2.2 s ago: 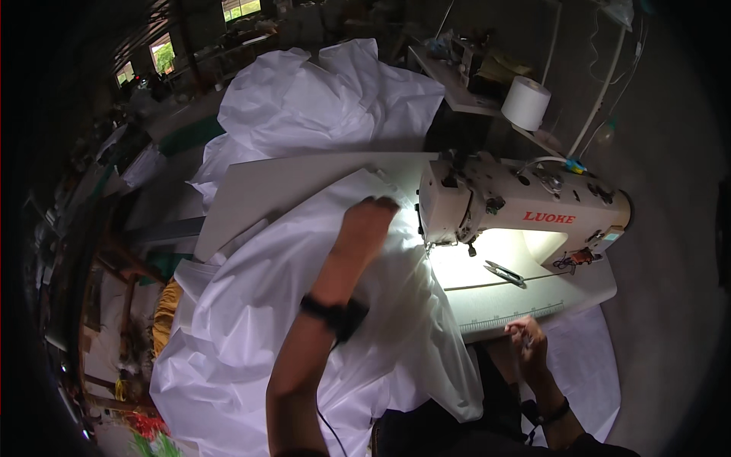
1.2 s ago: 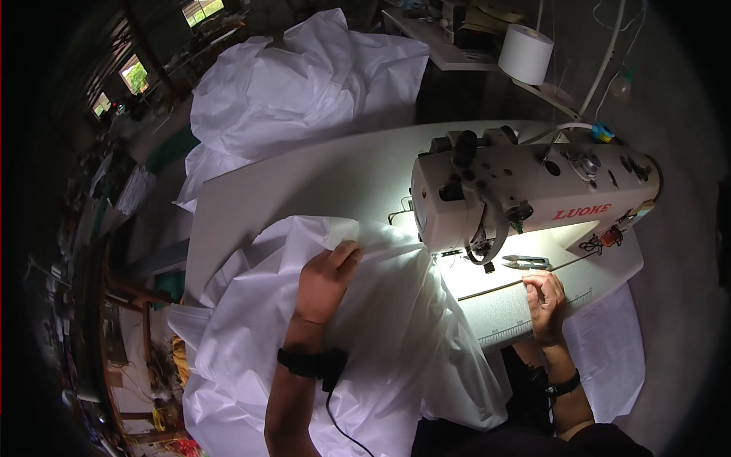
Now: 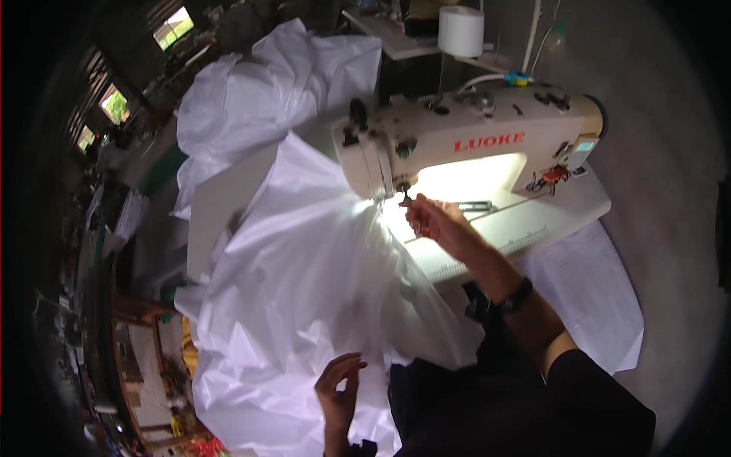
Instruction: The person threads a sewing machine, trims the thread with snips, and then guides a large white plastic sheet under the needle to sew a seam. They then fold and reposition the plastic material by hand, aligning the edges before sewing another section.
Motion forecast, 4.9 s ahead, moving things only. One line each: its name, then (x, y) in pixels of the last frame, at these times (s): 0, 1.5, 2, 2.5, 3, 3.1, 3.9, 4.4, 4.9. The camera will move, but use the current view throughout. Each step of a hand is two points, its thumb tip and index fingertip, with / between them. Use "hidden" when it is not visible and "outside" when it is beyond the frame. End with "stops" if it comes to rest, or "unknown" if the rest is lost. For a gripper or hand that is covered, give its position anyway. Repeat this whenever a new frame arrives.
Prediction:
large white plastic sheet: (306, 297) (309, 356) (319, 343) (336, 352) (331, 350) (325, 348) (306, 322) (307, 306) (310, 318)
left hand: (356, 369)/(359, 357) (395, 416)/(390, 413) (421, 414)/(418, 405) (446, 410)/(446, 398) (449, 409)/(449, 401) (447, 405)/(448, 399) (408, 342)/(411, 329) (282, 266)/(267, 245) (387, 364)/(366, 352)
right hand: (421, 195)/(403, 211) (411, 438)/(412, 432) (458, 388)/(464, 376) (468, 426)/(476, 417) (445, 364)/(431, 366) (429, 336)/(405, 347) (399, 277)/(393, 247) (396, 274)/(391, 248) (440, 332)/(446, 307)

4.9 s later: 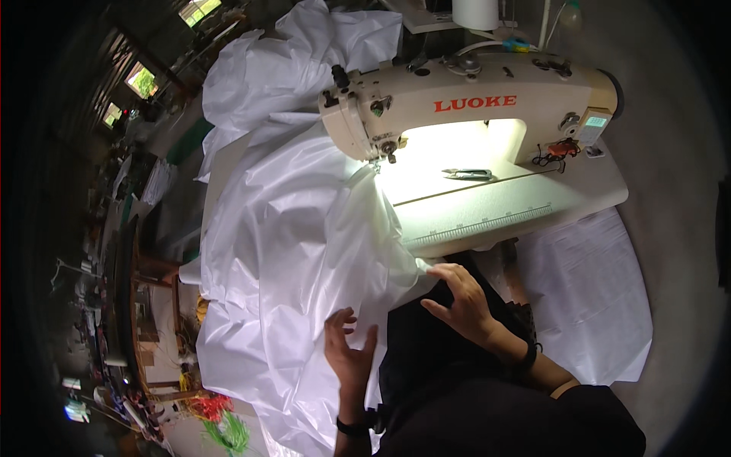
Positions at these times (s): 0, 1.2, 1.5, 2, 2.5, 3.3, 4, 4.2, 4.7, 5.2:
large white plastic sheet: (297, 268) (292, 276) (296, 279) (296, 286) (295, 278) (307, 284) (312, 275) (309, 278) (312, 280) (320, 281)
left hand: (369, 325)/(348, 309) (328, 322)/(323, 309) (340, 344)/(340, 335) (372, 321)/(349, 309) (339, 319)/(331, 314) (406, 361)/(404, 356) (401, 360)/(402, 351) (391, 354)/(390, 345) (402, 358)/(403, 348) (411, 359)/(413, 341)
right hand: (423, 299)/(432, 273) (486, 275)/(487, 277) (396, 337)/(393, 324) (433, 360)/(434, 365) (429, 381)/(435, 377) (437, 346)/(456, 313) (452, 279)/(462, 264) (445, 322)/(446, 304) (450, 330)/(442, 308) (434, 334)/(441, 316)

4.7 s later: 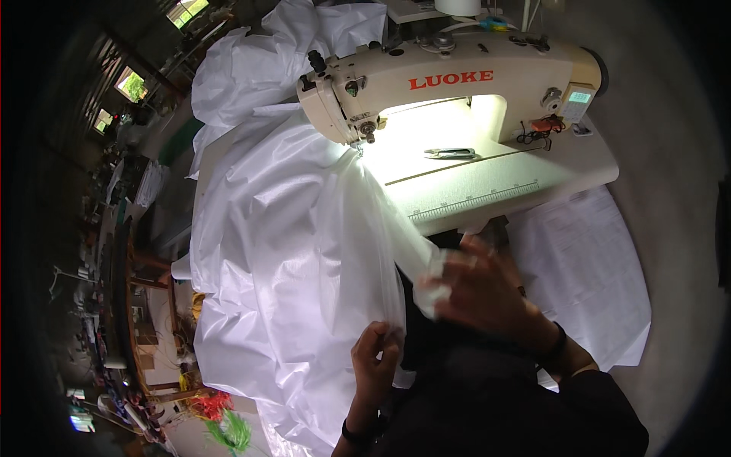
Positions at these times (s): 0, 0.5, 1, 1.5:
left hand: (391, 342)/(392, 330) (400, 342)/(402, 323) (418, 342)/(418, 316) (420, 342)/(419, 317)
right hand: (438, 311)/(427, 287) (422, 315)/(428, 296) (426, 309)/(449, 251) (438, 322)/(436, 315)

